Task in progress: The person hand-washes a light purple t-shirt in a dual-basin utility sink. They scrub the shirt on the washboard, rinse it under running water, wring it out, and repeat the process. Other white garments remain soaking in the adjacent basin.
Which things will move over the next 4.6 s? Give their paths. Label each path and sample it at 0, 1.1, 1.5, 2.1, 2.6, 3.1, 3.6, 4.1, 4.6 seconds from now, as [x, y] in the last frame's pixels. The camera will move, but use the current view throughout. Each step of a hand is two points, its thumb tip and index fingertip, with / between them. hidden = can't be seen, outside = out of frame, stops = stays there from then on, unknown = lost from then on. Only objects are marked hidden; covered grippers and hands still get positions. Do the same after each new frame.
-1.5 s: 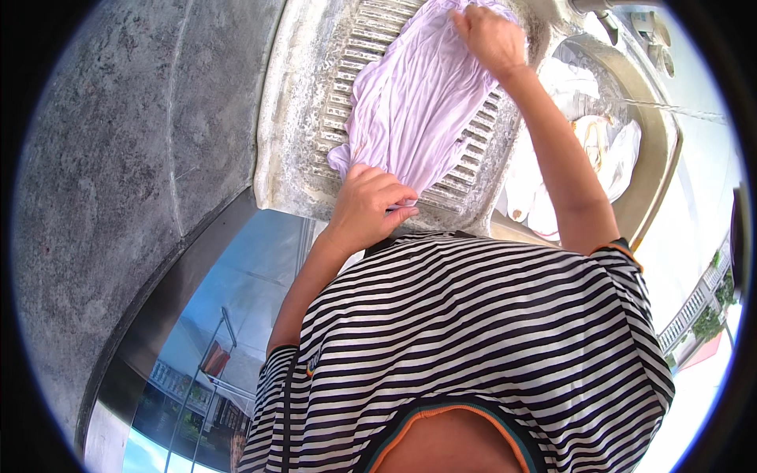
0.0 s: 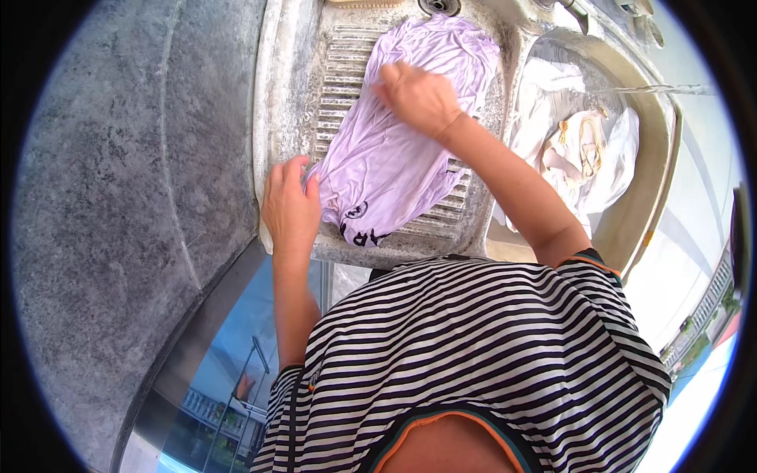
light purple t-shirt: [396, 142] [396, 143] [403, 126] [387, 125] [380, 137] [396, 162] [404, 166] [404, 160] [375, 138]
left hand: [317, 176]/[309, 167] [352, 108]/[342, 91] [376, 70]/[371, 61] [303, 45]/[307, 46] [340, 54]/[314, 44] [319, 72]/[349, 80] [361, 67]/[385, 67] [372, 66]/[381, 78] [284, 67]/[312, 54]
right hand: [378, 92]/[399, 86] [375, 97]/[396, 94] [470, 74]/[469, 87] [603, 31]/[604, 27] [427, 66]/[442, 62] [315, 113]/[345, 115] [334, 57]/[355, 70] [365, 27]/[388, 33] [424, 63]/[415, 51]

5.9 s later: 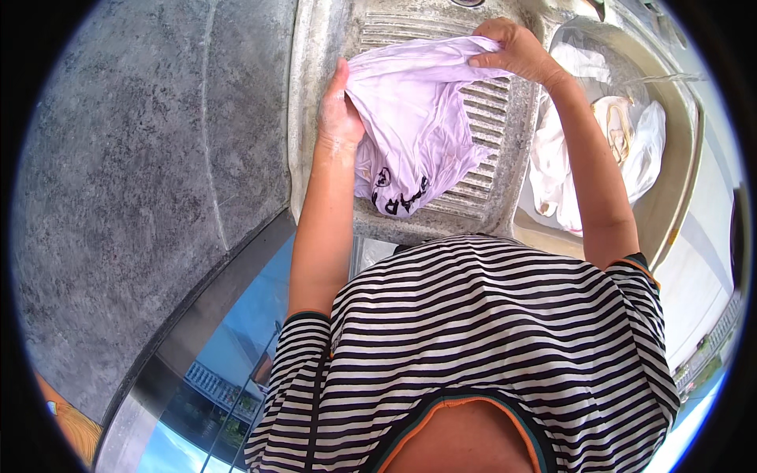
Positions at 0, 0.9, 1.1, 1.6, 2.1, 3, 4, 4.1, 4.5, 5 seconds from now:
light purple t-shirt: [414, 118] [438, 141] [418, 115] [432, 96] [457, 112] [444, 135] [462, 128] [467, 127] [454, 141] [462, 139]
left hand: [342, 61]/[370, 59] [398, 64]/[419, 72] [395, 32]/[381, 40] [439, 143]/[408, 96] [428, 171]/[412, 129] [469, 149]/[453, 104] [483, 147]/[447, 92] [488, 147]/[445, 88] [488, 177]/[452, 117] [483, 170]/[445, 116]
right hand: [466, 46]/[466, 36] [399, 48]/[419, 53] [485, 5]/[512, 16] [432, 29]/[436, 8] [481, 19]/[503, 6] [429, 113]/[448, 100] [445, 117]/[459, 109] [439, 60]/[452, 61] [440, 143]/[455, 136] [446, 149]/[466, 142]

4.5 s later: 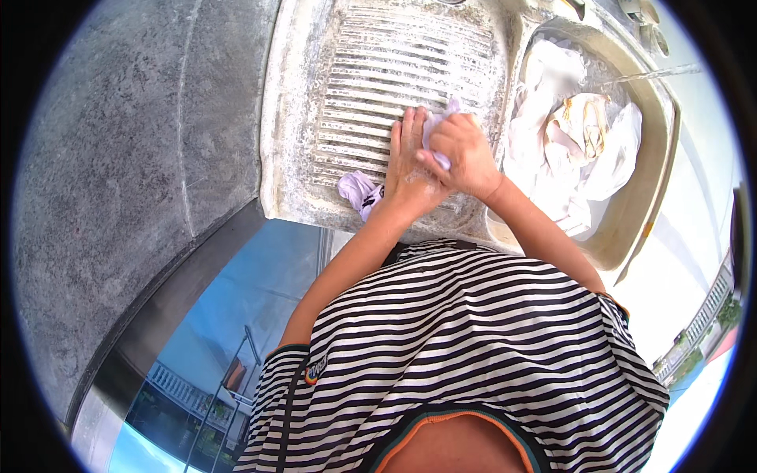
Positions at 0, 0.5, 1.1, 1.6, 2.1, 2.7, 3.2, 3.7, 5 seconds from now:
light purple t-shirt: [435, 132] [443, 130] [443, 152] [438, 106] [434, 115] [429, 115] [434, 117] [434, 116] [428, 131]
bunch of white garments: [568, 136] [568, 136] [568, 136] [584, 145] [589, 160] [585, 147] stops
left hand: [467, 171]/[435, 109] [462, 165]/[428, 108] [470, 166]/[428, 104] [440, 138]/[426, 120] [427, 131]/[421, 126] [407, 123]/[399, 123] [416, 123]/[408, 122] [418, 120]/[411, 119] [444, 148]/[405, 106]
right hand: [421, 132]/[437, 127] [427, 138]/[447, 133] [434, 138]/[442, 132] [513, 78]/[527, 61] [545, 106]/[545, 91] [589, 38]/[602, 26] outside [549, 73]/[539, 72] [420, 85]/[438, 82]

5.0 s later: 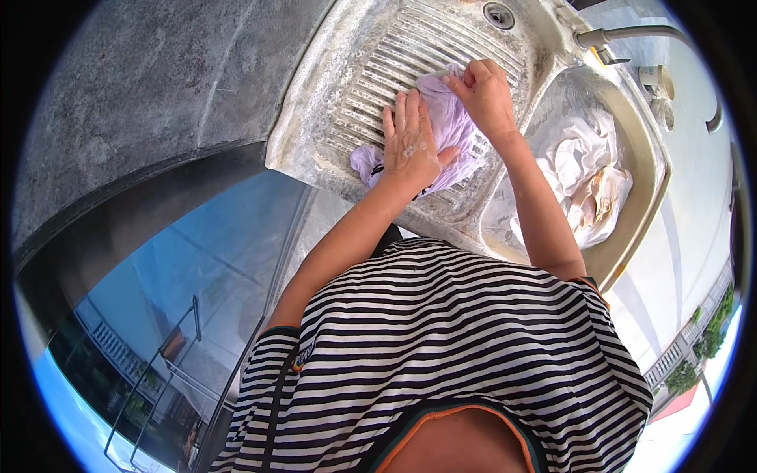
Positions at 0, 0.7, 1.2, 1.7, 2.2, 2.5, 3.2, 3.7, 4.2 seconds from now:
light purple t-shirt: [445, 128] [446, 124] [459, 127] [465, 137] [459, 133] [455, 130] [444, 83] [455, 62] [458, 78]
left hand: [455, 146]/[431, 99] [468, 147]/[449, 95] [469, 143]/[444, 93] [460, 142]/[448, 92] [460, 138]/[445, 88] [461, 118]/[439, 79] [420, 74]/[398, 52] [459, 71]/[453, 50] [452, 50]/[437, 24]
right hand: [450, 84]/[466, 87] [440, 113]/[452, 115] [449, 114]/[457, 116] [453, 144]/[466, 150] [447, 134]/[460, 130] [442, 53]/[453, 52] [543, 133]/[534, 129] [529, 96]/[502, 78] [539, 139]/[528, 127]

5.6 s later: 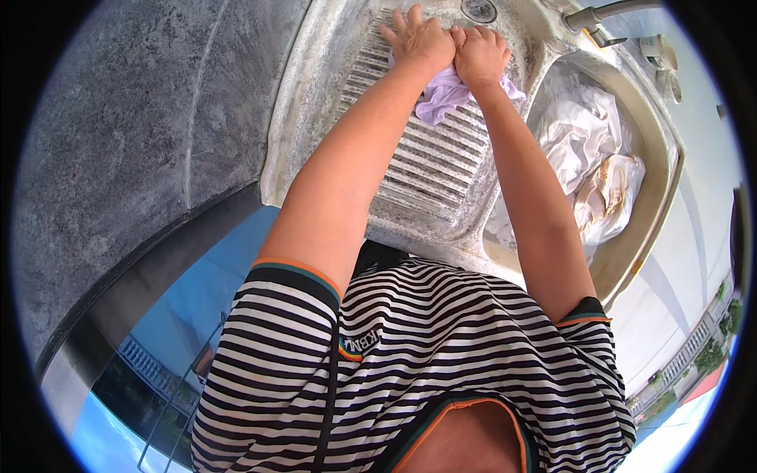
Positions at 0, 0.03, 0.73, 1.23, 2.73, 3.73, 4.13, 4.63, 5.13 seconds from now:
light purple t-shirt: [447, 89] [449, 97] [437, 111] [437, 115] [435, 97] [441, 102] [437, 129] [524, 114] [541, 120]
left hand: [442, 30]/[434, 29] [444, 42]/[438, 42] [447, 100]/[443, 97] [439, 93]/[434, 94] [428, 44]/[422, 53] [443, 113]/[436, 118] [444, 87]/[437, 99] [465, 62]/[466, 70] [529, 147]/[542, 129]
right hand: [456, 31]/[463, 35] [457, 42]/[464, 45] [456, 98]/[451, 101] [445, 91]/[445, 93] [436, 42]/[444, 53] [447, 113]/[445, 121] [449, 86]/[446, 99] [611, 100]/[587, 101] [536, 146]/[547, 128]

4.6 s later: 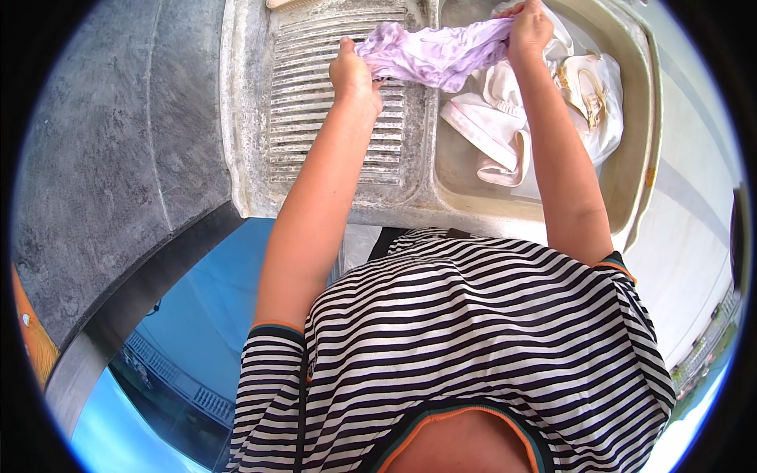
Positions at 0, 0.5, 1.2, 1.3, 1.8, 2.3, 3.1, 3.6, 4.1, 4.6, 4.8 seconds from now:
light purple t-shirt: [435, 54] [476, 55] [524, 26] [462, 19] [349, 80] [348, 79] [357, 92] [359, 86] [358, 78] [352, 87] [359, 96]
left hand: [346, 38]/[360, 43] [469, 85]/[475, 62] outside outside [302, 53]/[292, 48] [329, 37]/[324, 37] [339, 58]/[335, 63] [332, 45]/[331, 54] [341, 33]/[337, 42] [357, 97]/[356, 107] [356, 89]/[356, 98]
right hand: outside/[503, 12] [490, 84]/[493, 61] [521, 24]/[494, 24] outside [327, 35]/[337, 28] [329, 39]/[337, 40] [333, 59]/[345, 56] [334, 41]/[344, 41] [341, 31]/[347, 31] [358, 98]/[363, 99] [356, 86]/[363, 92]

